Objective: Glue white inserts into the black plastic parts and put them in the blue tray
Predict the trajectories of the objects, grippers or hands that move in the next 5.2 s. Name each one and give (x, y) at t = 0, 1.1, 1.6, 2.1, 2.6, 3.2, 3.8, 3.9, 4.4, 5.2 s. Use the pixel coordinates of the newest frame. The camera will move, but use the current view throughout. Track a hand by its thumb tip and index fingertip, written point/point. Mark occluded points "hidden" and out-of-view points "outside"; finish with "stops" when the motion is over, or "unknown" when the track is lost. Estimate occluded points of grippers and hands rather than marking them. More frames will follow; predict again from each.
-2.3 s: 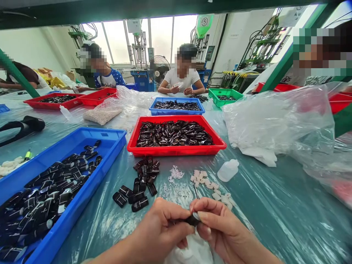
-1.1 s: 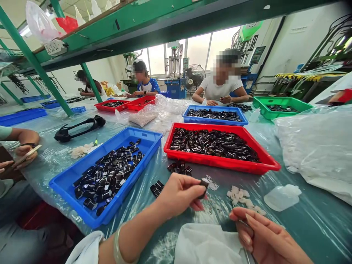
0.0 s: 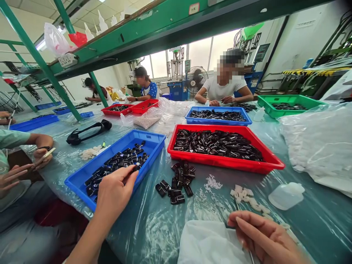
black plastic part: (178, 199) (191, 203) (227, 211) (224, 214) (227, 221) (234, 236) (237, 242) (237, 243) (236, 242) (237, 245)
translucent glue bottle: (286, 196) (286, 196) (286, 196) (286, 196) (287, 193) (260, 219) (261, 222) (260, 223) (259, 226) (262, 233)
left hand: (138, 173)/(138, 167) (187, 206)/(190, 215) (232, 225)/(239, 223) (229, 209)/(233, 226) (237, 232)/(237, 235) (240, 249)/(244, 258) (240, 254)/(245, 263) (240, 254)/(245, 263) (239, 250)/(243, 261) (239, 254)/(247, 262)

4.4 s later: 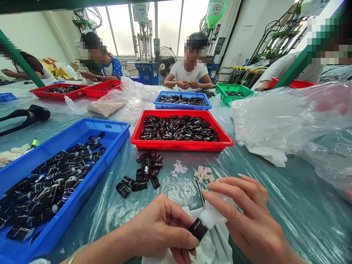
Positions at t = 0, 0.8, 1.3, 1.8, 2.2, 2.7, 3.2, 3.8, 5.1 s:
black plastic part: (197, 230) (198, 234) (199, 235) (201, 239) (202, 240) (201, 237) (191, 211) (189, 213) (194, 216)
translucent glue bottle: (217, 210) (219, 215) (221, 216) (220, 215) (220, 215) (219, 216) (237, 166) stops
left hand: (200, 241)/(203, 248) (200, 246)/(206, 250) (201, 249)/(207, 252) (202, 254)/(208, 259) (202, 256)/(208, 259) (202, 250)/(207, 253) (200, 226)/(202, 226) (195, 224)/(199, 216) (198, 230)/(202, 233)
right hand: (224, 196)/(204, 197) (227, 204)/(205, 204) (227, 213)/(205, 207) (225, 211)/(204, 206) (222, 205)/(204, 203) (225, 202)/(205, 204) (225, 167)/(229, 160) (236, 161)/(256, 146) (210, 195)/(208, 201)

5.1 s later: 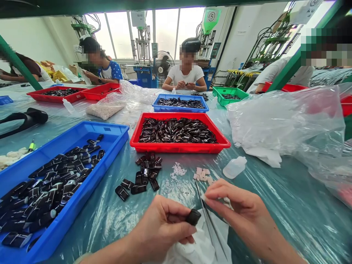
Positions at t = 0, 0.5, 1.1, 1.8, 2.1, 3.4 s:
black plastic part: (193, 218) (192, 219) (190, 218) (186, 209) (187, 210) (190, 218)
small white insert: (203, 197) (196, 211) (193, 210) (188, 201) (189, 200) (194, 210)
left hand: (197, 231)/(201, 234) (194, 232)/(199, 239) (189, 230)/(187, 240) (191, 222)/(196, 226) (191, 225)/(195, 226) (189, 224)/(196, 240)
right hand: (208, 196)/(207, 202) (202, 213)/(193, 215) (200, 213)/(187, 214) (198, 196)/(189, 196) (193, 193)/(186, 199) (203, 210)/(193, 212)

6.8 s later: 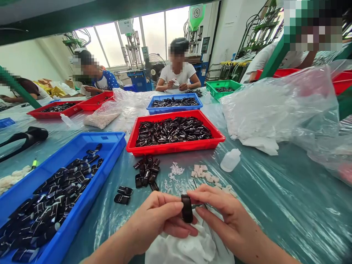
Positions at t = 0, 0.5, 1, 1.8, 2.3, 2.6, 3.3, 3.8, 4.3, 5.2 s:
black plastic part: (187, 208) (186, 212) (184, 213) (191, 225) (193, 228) (192, 228) (192, 229) (193, 231) (194, 232) (195, 237)
translucent glue bottle: (230, 160) (230, 160) (231, 160) (208, 197) (208, 201) (208, 202) (209, 204) (210, 205) stops
left hand: (188, 203)/(196, 214) (187, 201)/(195, 221) (190, 220)/(195, 224) (193, 233)/(201, 243) (194, 237)/(201, 248) (196, 237)/(202, 250) (195, 236)/(201, 251) (196, 240)/(202, 253) (197, 240)/(202, 255) (198, 246)/(203, 260)
right hand: (199, 206)/(183, 197) (215, 182)/(215, 162) (219, 161)/(227, 153) (217, 187)/(196, 186) (213, 191)/(196, 192) (212, 192)/(196, 192) (214, 193)/(198, 197) (213, 197)/(198, 200) (212, 198)/(198, 203) (210, 197)/(198, 199)

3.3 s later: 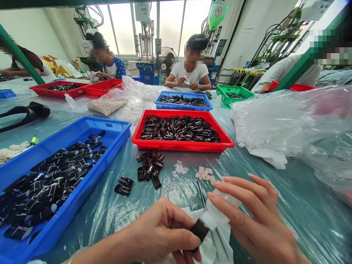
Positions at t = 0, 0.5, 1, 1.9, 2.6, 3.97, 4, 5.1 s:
black plastic part: (199, 232) (200, 234) (200, 235) (202, 240) (202, 240) (195, 237) (195, 236) (192, 218)
translucent glue bottle: (220, 209) (221, 211) (221, 213) (221, 213) (222, 213) (241, 165) stops
left hand: (206, 241)/(209, 256) (206, 245)/(209, 258) (206, 244)/(209, 260) (206, 251)/outside (203, 250)/(210, 261) (204, 258)/(211, 242) (203, 256)/(210, 240) (199, 236)/(202, 234)
right hand: (229, 199)/(209, 200) (227, 203)/(209, 203) (224, 204)/(209, 206) (224, 203)/(209, 203) (228, 204)/(210, 207) (229, 165)/(236, 164) (229, 165)/(236, 164) (213, 181)/(206, 175)

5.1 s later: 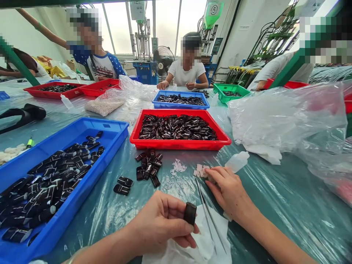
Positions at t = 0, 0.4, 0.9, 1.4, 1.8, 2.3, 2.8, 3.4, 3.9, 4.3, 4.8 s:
black plastic part: (190, 214) (191, 217) (194, 225) (196, 231) (194, 222) (192, 219) (190, 218) (187, 212) (182, 202) (184, 204) (186, 204)
small white insert: hidden (205, 173) (204, 190) (205, 202) (201, 210) (196, 212) (192, 209) (189, 204) (183, 188) (185, 190) (188, 196)
left hand: (196, 232)/(200, 229) (197, 231)/(203, 235) (200, 240)/(207, 228) (200, 232)/(209, 228) (196, 233)/(206, 240) (194, 233)/(204, 243) (193, 229)/(194, 244) (191, 223)/(196, 230) (176, 179)/(193, 207) (182, 188)/(193, 212) (193, 213)/(195, 222)
right hand: (210, 178)/(203, 173) (208, 176)/(204, 178) (208, 188)/(202, 190) (206, 202)/(200, 195) (208, 214)/(202, 209) (206, 222)/(193, 215) (201, 216)/(186, 211) (198, 209)/(186, 203) (188, 198)/(186, 210) (192, 195)/(192, 209) (192, 199)/(191, 211)

